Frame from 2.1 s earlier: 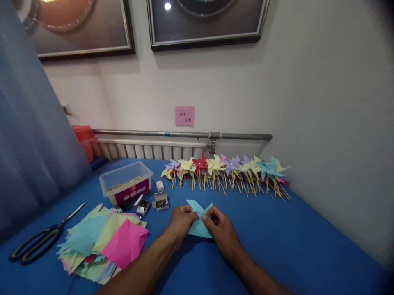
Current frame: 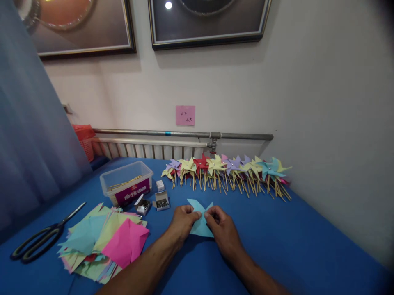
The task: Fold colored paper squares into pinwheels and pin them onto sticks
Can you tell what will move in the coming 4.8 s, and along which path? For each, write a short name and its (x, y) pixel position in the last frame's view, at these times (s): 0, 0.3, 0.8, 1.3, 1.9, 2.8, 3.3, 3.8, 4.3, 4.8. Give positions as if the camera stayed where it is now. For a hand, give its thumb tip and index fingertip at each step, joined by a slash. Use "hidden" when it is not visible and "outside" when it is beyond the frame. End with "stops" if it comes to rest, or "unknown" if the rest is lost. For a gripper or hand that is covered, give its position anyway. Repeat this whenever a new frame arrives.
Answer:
light blue paper pinwheel: (202, 218) (202, 218) (202, 217) (202, 217) (203, 217) (203, 218) (202, 220) (195, 211) (198, 212) (194, 211)
left hand: (203, 212)/(196, 216) (204, 212)/(197, 217) (203, 212)/(197, 216) (203, 211)/(197, 216) (202, 212)/(196, 213) (203, 213)/(198, 217) (204, 216)/(197, 216) (194, 205)/(187, 207) (199, 208)/(191, 210) (196, 205)/(189, 208)
right hand: (205, 212)/(207, 219) (205, 212)/(207, 219) (204, 213)/(206, 218) (204, 211)/(206, 217) (206, 211)/(208, 199) (205, 213)/(207, 201) (203, 214)/(204, 201) (202, 225)/(199, 209) (204, 213)/(202, 217) (200, 228)/(194, 222)

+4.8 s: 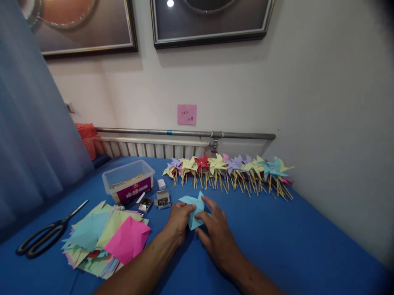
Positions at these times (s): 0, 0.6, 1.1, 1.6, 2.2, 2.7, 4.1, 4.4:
light blue paper pinwheel: (196, 210) (201, 208) (202, 208) (201, 209) (204, 212) stops
left hand: (197, 204)/(191, 207) (201, 207)/(195, 211) (201, 209)/(197, 212) (202, 210)/(198, 212) (206, 212)/(203, 214) (205, 213)/(201, 215) (166, 197)/(165, 200) (162, 198)/(163, 200)
right hand: (201, 227)/(195, 221) (204, 213)/(205, 219) (204, 216)/(206, 223) (204, 216)/(207, 223) (204, 211)/(202, 209) (204, 213)/(201, 213) (209, 212)/(206, 213) (209, 211)/(206, 212)

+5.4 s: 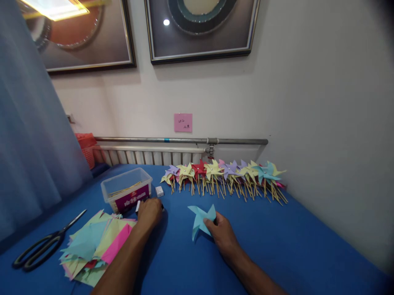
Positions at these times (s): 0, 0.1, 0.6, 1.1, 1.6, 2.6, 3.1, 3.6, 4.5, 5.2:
left hand: (159, 206)/(159, 209) (159, 205)/(158, 209) (160, 207)/(160, 210) (158, 204)/(159, 208) (158, 206)/(160, 208) (157, 207)/(159, 208) (171, 206)/(174, 209) (179, 220)/(181, 222) (177, 221)/(178, 224) (180, 226)/(185, 227)

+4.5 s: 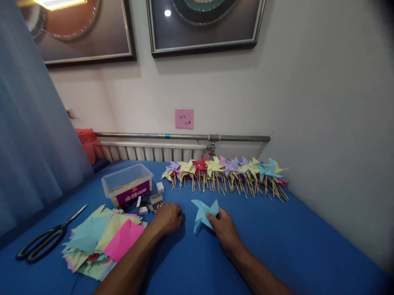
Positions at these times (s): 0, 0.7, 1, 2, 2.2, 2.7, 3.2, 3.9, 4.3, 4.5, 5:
small metal thumbtack: hidden hidden hidden (188, 213) (198, 213) (203, 216) stops
left hand: (178, 217)/(179, 220) (181, 222)/(186, 222) (181, 222)/(187, 223) (186, 214)/(187, 217) (196, 212)/(196, 215) (201, 216)/(202, 220) (199, 216)/(200, 218) stops

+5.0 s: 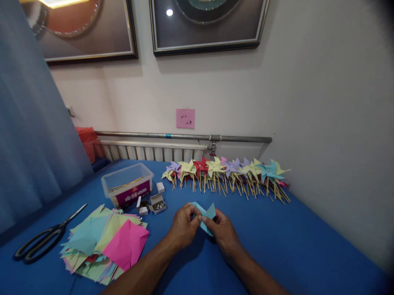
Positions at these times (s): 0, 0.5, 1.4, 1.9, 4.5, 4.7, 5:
left hand: (199, 215)/(199, 220) (199, 215)/(199, 221) (203, 214)/(198, 216) (204, 219)/(203, 218) (135, 182)/(133, 186) unknown
right hand: (202, 214)/(201, 213) (201, 215)/(206, 220) (201, 215)/(203, 212) (201, 216)/(201, 211) (201, 215)/(199, 214) (202, 215)/(200, 215) (206, 211)/(205, 209)

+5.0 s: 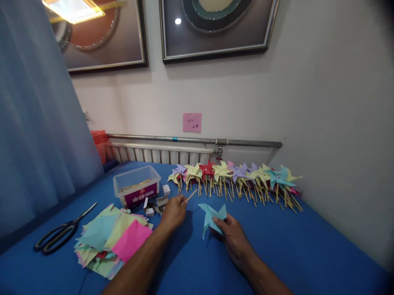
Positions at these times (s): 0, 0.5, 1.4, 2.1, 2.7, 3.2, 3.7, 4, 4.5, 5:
wooden stick: (188, 198) (198, 213) (203, 220) (204, 220) (204, 221) (205, 222) stops
left hand: (186, 197)/(188, 202) (195, 215)/(198, 221) (202, 220)/(203, 227) (202, 221)/(203, 229) (202, 221)/(204, 229) (202, 223)/(205, 230) (203, 224)/(206, 233) (204, 225)/(206, 233) (204, 224)/(206, 232) (203, 227)/(205, 236)

